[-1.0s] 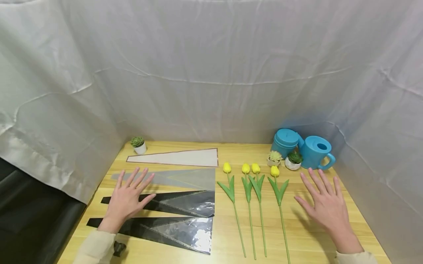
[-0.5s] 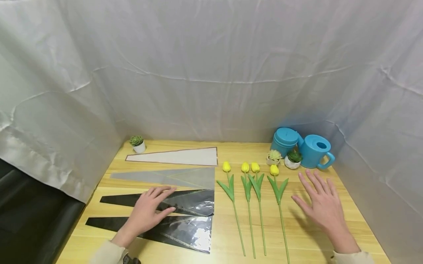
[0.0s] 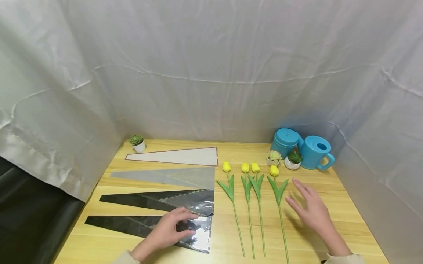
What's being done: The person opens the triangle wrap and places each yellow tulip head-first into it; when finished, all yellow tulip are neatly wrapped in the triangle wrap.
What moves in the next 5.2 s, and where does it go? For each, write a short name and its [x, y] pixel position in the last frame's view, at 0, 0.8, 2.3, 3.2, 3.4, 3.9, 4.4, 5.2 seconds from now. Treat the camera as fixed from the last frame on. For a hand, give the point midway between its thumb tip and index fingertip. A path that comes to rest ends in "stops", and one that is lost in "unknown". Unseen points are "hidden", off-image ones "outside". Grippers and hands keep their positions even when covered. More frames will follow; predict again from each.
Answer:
yellow tulip: [280, 205] [280, 205] [280, 205] [279, 205] [279, 206] [280, 205] [279, 205] [277, 195]
left hand: [199, 225] [208, 234] [208, 236] [205, 229] [204, 228] [201, 225] stops
right hand: [290, 188] [281, 207] [281, 209] [281, 209] [281, 209] [282, 209] [281, 209] [277, 197]

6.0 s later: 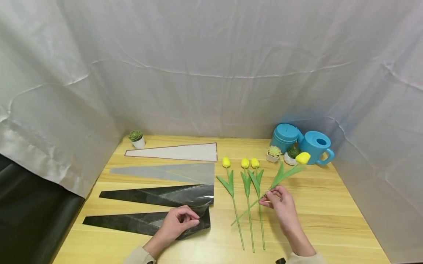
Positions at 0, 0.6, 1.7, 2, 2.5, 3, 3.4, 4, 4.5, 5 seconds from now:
black triangular flower sleeve: [155, 222] [155, 223] [160, 222] [162, 222] [165, 221] stops
yellow tulip: [270, 190] [252, 195] [231, 206] [228, 207] [224, 207] [221, 208] [223, 213] stops
left hand: [200, 220] [201, 219] [206, 217] [208, 215] [211, 212] [214, 211] stops
right hand: [268, 191] [250, 197] [229, 207] [226, 210] [222, 210] [220, 211] [222, 216] [261, 195] [254, 203] [253, 204]

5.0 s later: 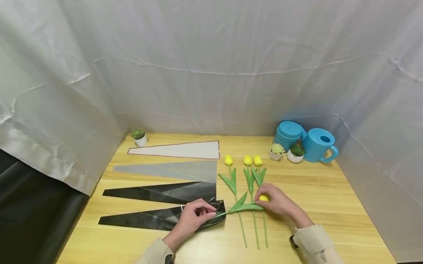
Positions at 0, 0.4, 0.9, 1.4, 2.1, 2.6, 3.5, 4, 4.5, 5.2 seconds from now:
yellow tulip: [227, 213] [227, 212] [225, 211] [219, 210] [210, 212] [207, 212] [206, 214] [205, 214] [203, 210] [193, 214]
right hand: [256, 202] [258, 201] [256, 201] [249, 203] [239, 208] [236, 208] [235, 209] [235, 200] [242, 196] [234, 203]

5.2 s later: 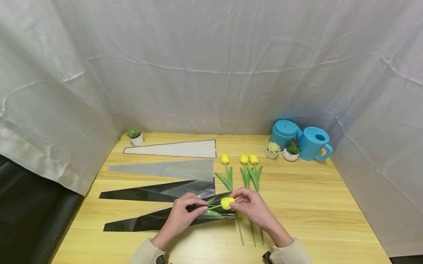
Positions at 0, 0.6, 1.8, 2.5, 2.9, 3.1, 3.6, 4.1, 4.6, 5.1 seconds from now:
yellow tulip: [190, 213] [186, 215] [178, 218] [175, 221] stops
left hand: [209, 206] [211, 207] [206, 211] [207, 212] [204, 190] [208, 187] stops
right hand: [230, 201] [227, 204] [226, 207] [243, 197] [258, 187] [262, 187] [261, 196] [260, 197] stops

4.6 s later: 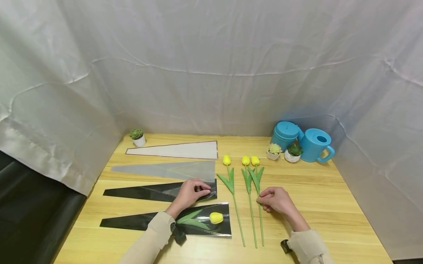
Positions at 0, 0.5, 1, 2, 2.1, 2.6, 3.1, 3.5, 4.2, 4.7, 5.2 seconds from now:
yellow tulip: [258, 194] [258, 193] [258, 193] [260, 191] [261, 189] [265, 178] [268, 173] [269, 170] [266, 169] [259, 171] [262, 171]
right hand: [260, 199] [259, 199] [259, 199] [262, 196] [262, 194] [265, 184] [268, 176] [268, 173] [262, 171] [256, 173] [258, 172]

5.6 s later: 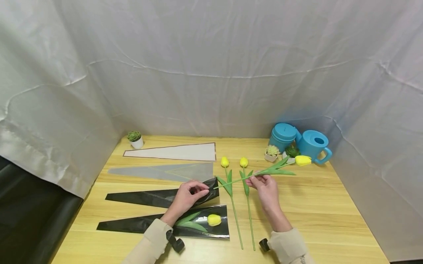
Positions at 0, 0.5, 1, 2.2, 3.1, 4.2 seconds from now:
black triangular flower sleeve: [172, 197] [176, 197] stops
yellow tulip: [256, 175] [245, 178] [238, 181] [229, 184] [227, 189] [227, 191]
left hand: [210, 191] [214, 190] [217, 189] stops
right hand: [252, 176] [242, 180] [235, 183] [228, 186] [233, 188] [257, 185]

